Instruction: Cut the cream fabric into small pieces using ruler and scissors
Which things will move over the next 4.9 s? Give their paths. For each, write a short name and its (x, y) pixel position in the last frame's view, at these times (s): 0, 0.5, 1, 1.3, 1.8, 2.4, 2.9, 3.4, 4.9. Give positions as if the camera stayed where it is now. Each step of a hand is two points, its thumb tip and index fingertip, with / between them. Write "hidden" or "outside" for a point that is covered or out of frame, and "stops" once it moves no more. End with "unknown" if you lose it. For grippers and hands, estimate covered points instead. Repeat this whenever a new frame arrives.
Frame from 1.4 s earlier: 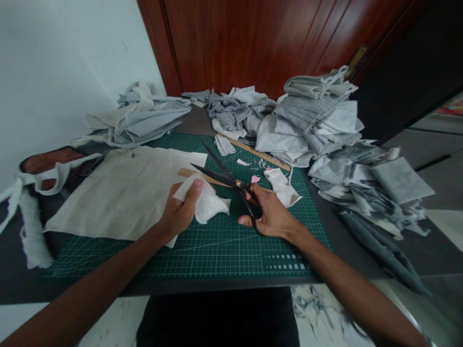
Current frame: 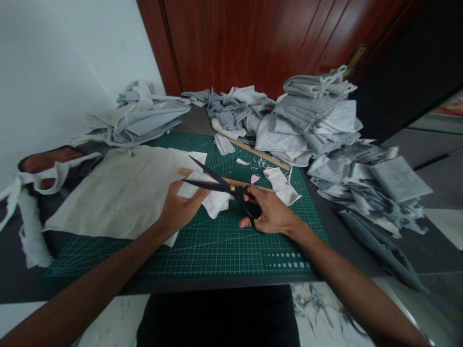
black tailor's scissors: (232, 188) (232, 187) (231, 186) (232, 186) (232, 185) (232, 185) (240, 180) (243, 184) (238, 185)
left hand: (209, 186)/(206, 187) (209, 185)/(209, 185) (210, 184)/(205, 192) (210, 185)/(204, 194) (210, 185)/(205, 193) (211, 183)/(204, 194) (203, 174)/(199, 186) (203, 170)/(200, 179) (212, 179)/(200, 189)
right hand: (235, 225)/(248, 203) (236, 222)/(250, 205) (238, 218)/(252, 206) (237, 220)/(253, 206) (238, 220)/(253, 208) (240, 216)/(255, 210) (237, 218)/(250, 201) (247, 219)/(256, 198) (246, 219)/(258, 204)

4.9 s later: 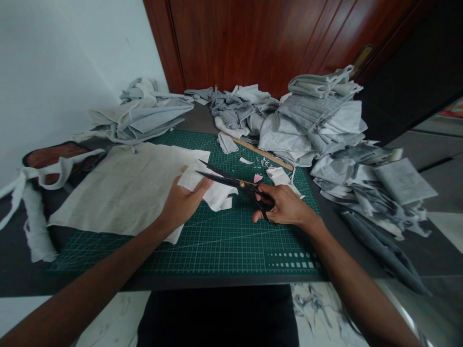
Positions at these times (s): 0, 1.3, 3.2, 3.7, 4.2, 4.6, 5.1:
black tailor's scissors: (242, 184) (241, 183) (256, 176) (258, 178) (253, 181) stops
small cream fabric piece: (208, 186) (208, 185) (205, 178) stops
right hand: (249, 218)/(261, 203) (255, 209)/(263, 205) (258, 211)/(268, 191) (261, 212)/(268, 190) (259, 216)/(265, 192) (260, 216)/(266, 192) (259, 214)/(269, 193)

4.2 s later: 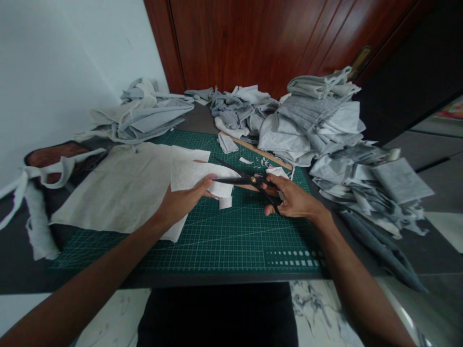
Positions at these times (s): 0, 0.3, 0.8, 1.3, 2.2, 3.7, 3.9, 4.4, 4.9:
small cream fabric piece: (203, 176) (203, 176) (203, 176) (201, 175) (198, 174) hidden (203, 177) (211, 187) (211, 187)
right hand: (259, 214)/(265, 191) (259, 214)/(265, 191) (259, 213)/(269, 192) (259, 210)/(271, 194) (259, 206)/(274, 197) (261, 205)/(276, 196) (259, 209)/(271, 194) (255, 217)/(264, 198) (255, 208)/(270, 205)

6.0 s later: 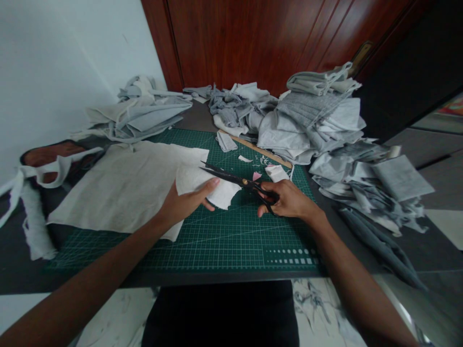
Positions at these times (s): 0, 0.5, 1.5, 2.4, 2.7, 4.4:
right hand: (253, 213)/(267, 202) (253, 215)/(262, 197) (252, 215)/(264, 202) (252, 214)/(265, 202) (254, 209)/(267, 203) (253, 223)/(267, 210)

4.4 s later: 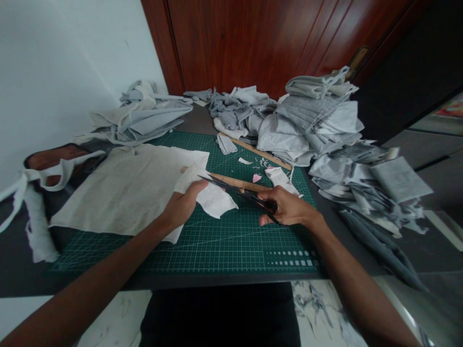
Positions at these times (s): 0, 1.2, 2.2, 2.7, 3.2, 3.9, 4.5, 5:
black tailor's scissors: (242, 192) (239, 192) (251, 178) (252, 180) (248, 183) (246, 181) (255, 171) (246, 184)
small cream fabric piece: hidden (211, 199) (200, 180) (194, 170) (199, 174) (194, 171) (207, 180) (211, 186)
right hand: (254, 224)/(268, 212) (248, 225)/(263, 211) (254, 210)/(257, 189) (260, 215)/(254, 184) (255, 218)/(257, 197) (255, 206)/(267, 206) (256, 202)/(265, 191) (253, 214)/(258, 194)

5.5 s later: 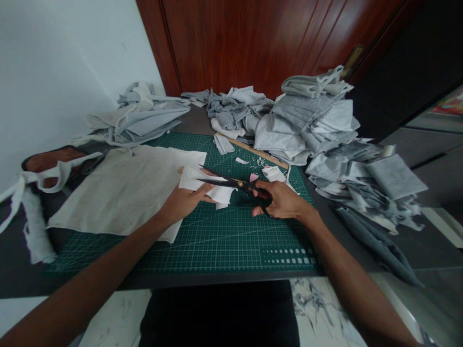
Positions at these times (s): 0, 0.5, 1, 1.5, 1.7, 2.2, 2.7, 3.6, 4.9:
black tailor's scissors: (240, 184) (248, 174) (239, 186) (237, 187) (237, 184) (250, 174) (237, 188) (238, 188) (244, 181)
small cream fabric piece: (207, 184) (205, 182) (209, 188) (211, 190) (211, 189) (211, 189) (215, 197) (216, 202) (214, 201)
right hand: (249, 215)/(257, 199) (251, 203)/(265, 198) (249, 215)/(256, 198) (246, 216)/(254, 200) (246, 211)/(256, 202) (249, 204)/(261, 192) (246, 217)/(253, 199) (247, 218)/(255, 202) (250, 213)/(260, 198)

